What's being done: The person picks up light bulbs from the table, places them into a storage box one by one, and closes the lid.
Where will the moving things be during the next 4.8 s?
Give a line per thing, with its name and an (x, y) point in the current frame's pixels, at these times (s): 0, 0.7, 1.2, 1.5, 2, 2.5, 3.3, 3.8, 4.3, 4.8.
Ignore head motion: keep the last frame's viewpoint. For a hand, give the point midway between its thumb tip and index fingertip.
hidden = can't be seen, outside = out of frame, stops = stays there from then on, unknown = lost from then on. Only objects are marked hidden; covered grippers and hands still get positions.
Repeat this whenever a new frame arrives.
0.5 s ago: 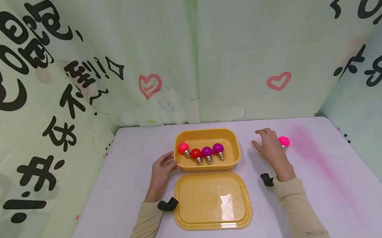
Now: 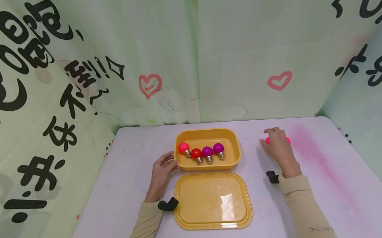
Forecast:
pink light bulb: (268, 141) (269, 141) (266, 143) (263, 145) (253, 145) (246, 142) (234, 141) (227, 144) (224, 144) (224, 145)
right hand: (267, 137) (270, 139) (266, 142) (262, 144) (253, 142) (245, 140) (234, 140) (228, 143) stops

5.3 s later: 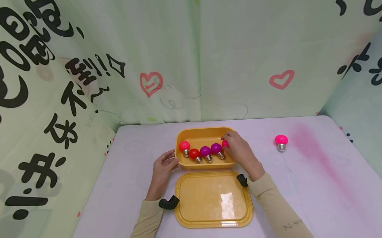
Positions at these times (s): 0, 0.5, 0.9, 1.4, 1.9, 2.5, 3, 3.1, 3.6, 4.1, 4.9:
pink light bulb: (281, 142) (281, 142) (281, 142) (281, 142) (281, 142) (280, 139) (281, 140) (281, 140) (275, 139) (263, 135) (236, 131)
right hand: (228, 143) (238, 139) (252, 137) (267, 136) (275, 136) (283, 138) (284, 140) (284, 140) (277, 138) (265, 135) (238, 132)

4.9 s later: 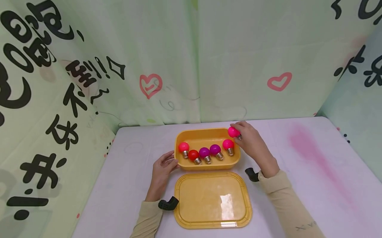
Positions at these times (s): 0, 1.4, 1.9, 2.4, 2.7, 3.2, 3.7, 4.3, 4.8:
pink light bulb: (234, 132) (209, 140) (209, 142) (210, 144) stops
left hand: (182, 155) (182, 154) (182, 154) (182, 154) (182, 154) (181, 154) (181, 155) (175, 159) (174, 170)
right hand: (236, 133) (213, 140) (212, 142) (213, 142) (216, 143) (218, 143) (221, 146) (233, 152) (246, 162)

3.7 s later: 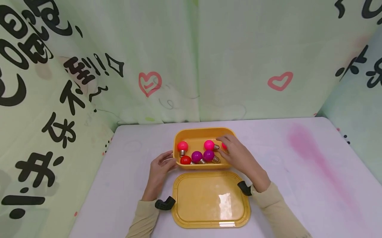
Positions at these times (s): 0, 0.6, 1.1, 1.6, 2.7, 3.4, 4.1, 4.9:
yellow plastic box lid: (211, 200) (211, 200) (211, 200) (211, 200) (211, 201) (214, 197) (214, 189) (213, 173)
left hand: (180, 154) (174, 159) (173, 170) (176, 179) (180, 187) (181, 184) (180, 177) (178, 166)
right hand: (221, 145) (233, 152) (246, 162) (245, 176) (246, 186) (250, 181) (253, 173) (256, 159)

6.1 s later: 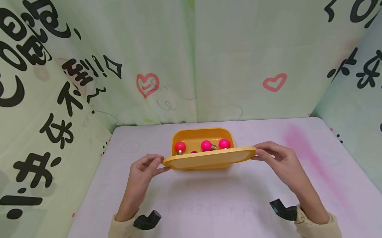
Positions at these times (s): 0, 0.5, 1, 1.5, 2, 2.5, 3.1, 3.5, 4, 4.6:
yellow plastic box lid: (209, 158) (209, 159) (210, 158) (209, 159) (206, 159) (205, 159) (204, 155) (203, 152) (202, 150) (203, 147)
left hand: (169, 156) (169, 155) (174, 157) (174, 159) (173, 160) (175, 160) (176, 155) (176, 152) (176, 149) (177, 146)
right hand: (256, 149) (254, 152) (251, 155) (248, 155) (246, 153) (243, 152) (241, 149) (239, 145) (239, 142) (238, 140)

